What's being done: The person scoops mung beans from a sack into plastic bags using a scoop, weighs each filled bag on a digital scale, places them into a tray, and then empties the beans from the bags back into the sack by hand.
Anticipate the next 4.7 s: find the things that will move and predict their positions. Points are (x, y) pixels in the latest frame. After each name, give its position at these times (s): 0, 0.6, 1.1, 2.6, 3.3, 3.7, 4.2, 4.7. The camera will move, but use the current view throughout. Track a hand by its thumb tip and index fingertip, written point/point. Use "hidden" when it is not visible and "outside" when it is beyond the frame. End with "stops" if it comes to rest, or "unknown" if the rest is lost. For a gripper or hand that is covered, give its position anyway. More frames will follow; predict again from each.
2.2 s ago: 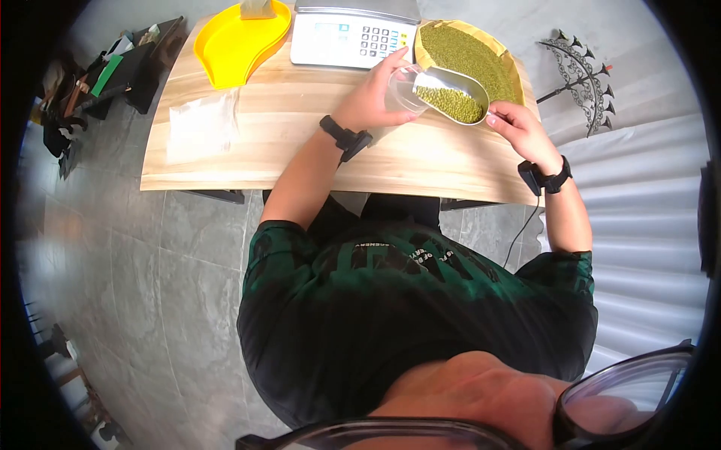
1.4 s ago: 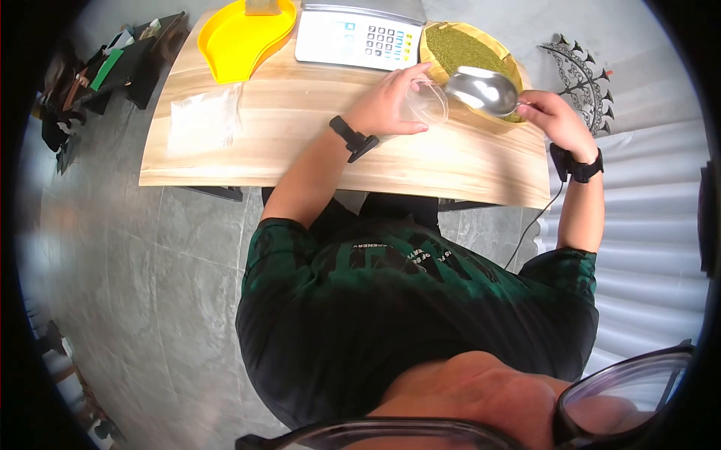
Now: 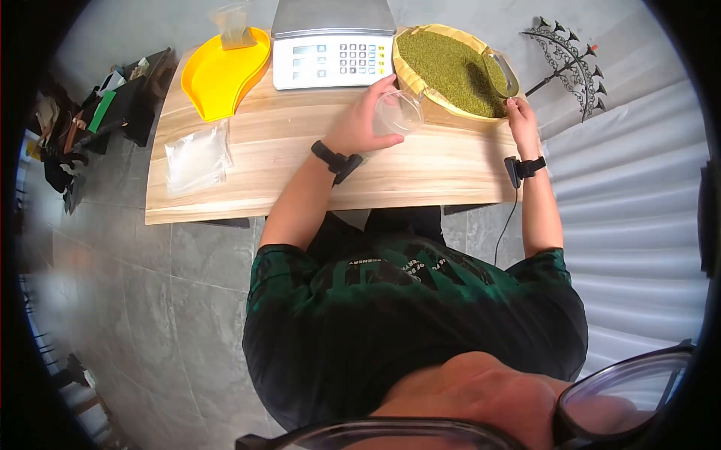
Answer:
metal scoop: (502, 77) (481, 83) (436, 114) (464, 83) (492, 84) (485, 84) (433, 121) (421, 116)
right hand: (507, 101)/(504, 106) (499, 107)/(493, 113) (470, 128)/(475, 136) (468, 88)/(474, 92) (499, 109)/(494, 113) (499, 112)/(494, 118) (469, 138)/(467, 141) (456, 120)/(462, 117)

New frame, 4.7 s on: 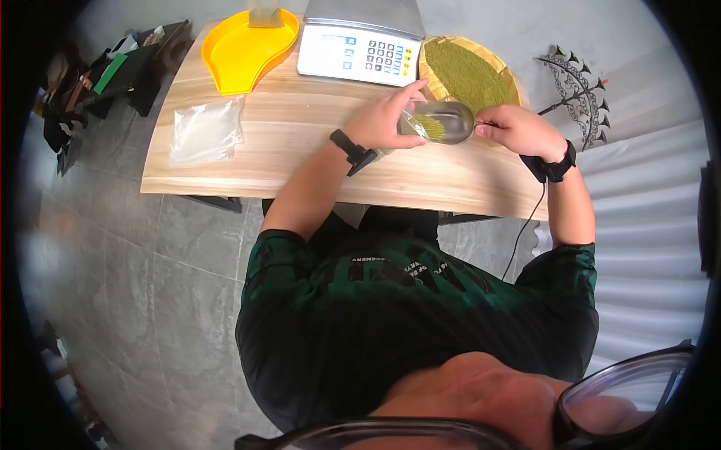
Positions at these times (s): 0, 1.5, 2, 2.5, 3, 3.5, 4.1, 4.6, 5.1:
metal scoop: (445, 121) (496, 103) (511, 109) (498, 107) (452, 123) (448, 119) (492, 108) stops
clear plastic zip bag: (412, 124) (416, 117) (415, 117) (416, 116) (411, 117) (409, 119) (426, 114) (419, 110) (397, 17)
left hand: (419, 141)/(425, 81) (419, 136)/(420, 78) (420, 135)/(422, 79) (420, 136)/(420, 78) (420, 139)/(424, 80) (421, 138)/(422, 79) (423, 136)/(426, 121) (420, 140)/(417, 136) outside
right hand: (479, 130)/(483, 128) (504, 113)/(506, 115) (517, 130)/(513, 135) (509, 135)/(502, 138) (484, 144)/(485, 146) (486, 131)/(489, 126) (505, 121)/(510, 124) (424, 95)/(422, 92) outside

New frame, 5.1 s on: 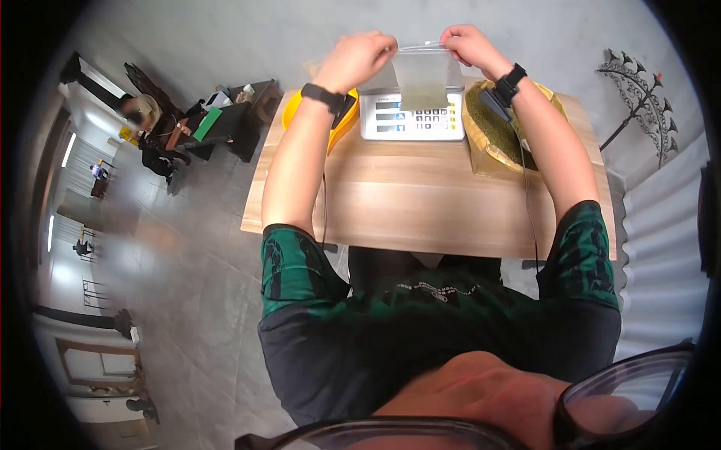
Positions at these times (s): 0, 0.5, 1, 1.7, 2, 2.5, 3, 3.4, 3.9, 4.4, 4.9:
clear plastic zip bag: (422, 79) (410, 52) stops
left hand: (388, 52)/(390, 51) (387, 38)/(384, 29) (431, 134)/(435, 138) (415, 145)/(409, 156) (418, 146)/(411, 157) (424, 145)/(417, 155) (433, 157)/(433, 163) (436, 154)/(439, 161) (438, 149)/(434, 159) (437, 143)/(429, 151) (437, 146)/(431, 154)
right hand: (445, 42)/(442, 48) (427, 33)/(428, 33) (436, 140)/(425, 136) (420, 156)/(410, 140) (422, 157)/(412, 140) (424, 156)/(418, 137) (427, 163)/(420, 143) (426, 164)/(418, 146) (429, 158)/(421, 148) (428, 151)/(421, 145) (429, 152)/(423, 147)

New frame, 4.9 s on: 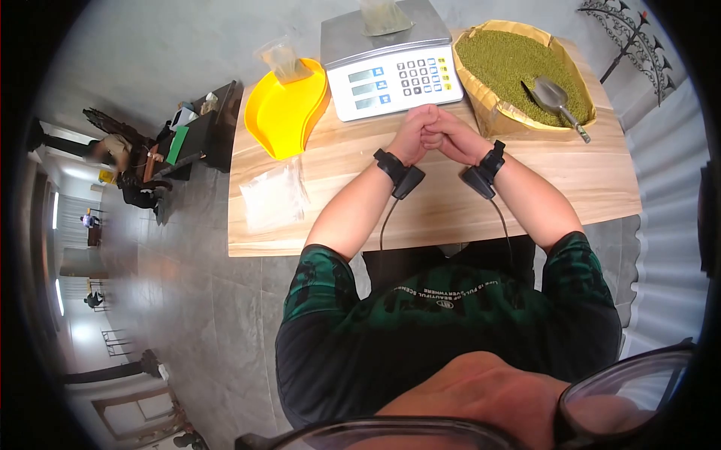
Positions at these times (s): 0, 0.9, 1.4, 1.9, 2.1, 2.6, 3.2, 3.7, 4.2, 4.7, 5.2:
clear plastic zip bag: (383, 16) (383, 16) (351, 14) (278, 69) (281, 66) (280, 72) stops
clear plastic zip bag: hidden hidden hidden hidden hidden hidden (286, 189) (412, 144) (423, 147) stops
left hand: (434, 113)/(429, 123) (376, 38)/(366, 33) outside/(325, 2) (249, 61)/(253, 62) (255, 65)/(257, 64) (254, 80)/(240, 75) (299, 181)/(286, 183) (422, 143)/(416, 153) (436, 176)/(440, 120) (430, 173)/(429, 146) (431, 170)/(415, 146)
right hand: (427, 122)/(418, 117) (429, 118)/(422, 119) (429, 116)/(425, 122) (428, 116)/(425, 122) (430, 117)/(426, 121) (429, 115)/(424, 122) (427, 117)/(423, 123) (428, 141)/(427, 149) (439, 137)/(448, 149) (436, 143)/(448, 157) (440, 144)/(451, 156)

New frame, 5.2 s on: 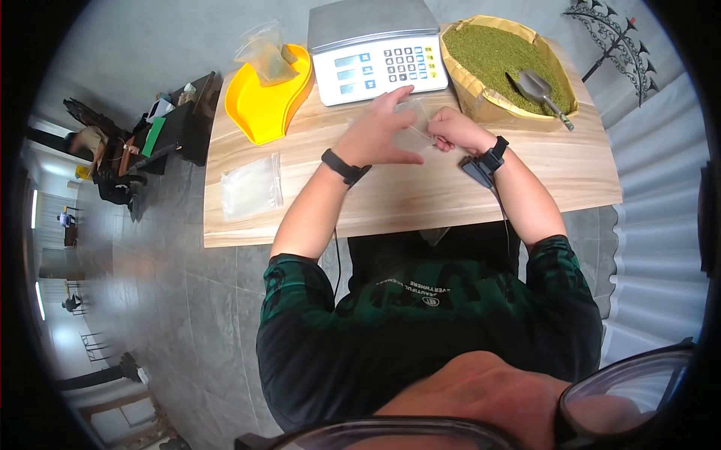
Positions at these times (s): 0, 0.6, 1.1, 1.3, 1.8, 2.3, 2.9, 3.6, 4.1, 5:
metal scoop: (536, 88) (537, 87) (518, 73) (518, 72) (553, 67) (534, 87) (464, 130) (469, 131) (522, 82) (549, 78)
left hand: (417, 153)/(402, 128) (429, 162)/(421, 128) (427, 160)/(420, 127) (428, 162)/(421, 128) (426, 152)/(409, 124) (427, 153)/(409, 124) (427, 158)/(424, 122) (427, 161)/(422, 126) (425, 152)/(411, 121) (426, 153)/(421, 115)
right hand: (425, 129)/(436, 140) (555, 110)/(563, 110) (527, 76)/(537, 84) (526, 75)/(534, 81) (562, 97)/(563, 99) (551, 123)/(548, 120) (494, 144)/(497, 135) (500, 142)/(506, 138) (536, 93)/(542, 95) (556, 108)/(557, 112)

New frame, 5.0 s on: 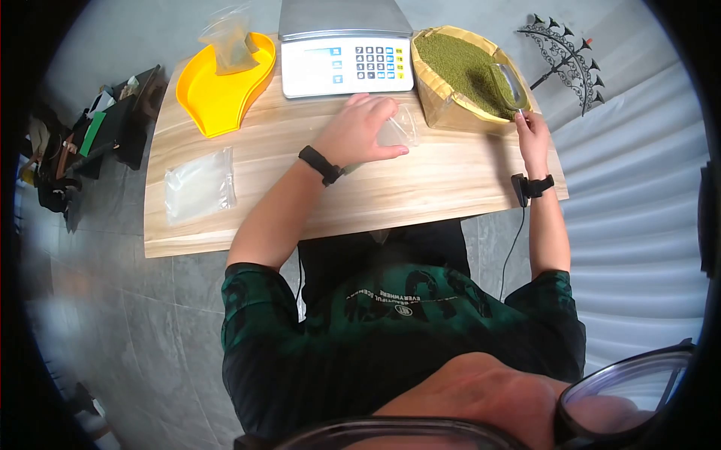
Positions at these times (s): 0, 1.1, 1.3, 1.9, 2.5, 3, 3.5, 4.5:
metal scoop: (508, 88) (427, 133) (423, 131) (472, 106) (488, 94) (496, 87) (499, 83) (426, 132)
right hand: (515, 114)/(515, 117) (461, 143)/(462, 137) (459, 140)/(464, 134) (510, 118)/(507, 114) (497, 99)/(502, 99) (508, 107)/(510, 107) (512, 107)/(513, 106) (463, 149)/(463, 140)

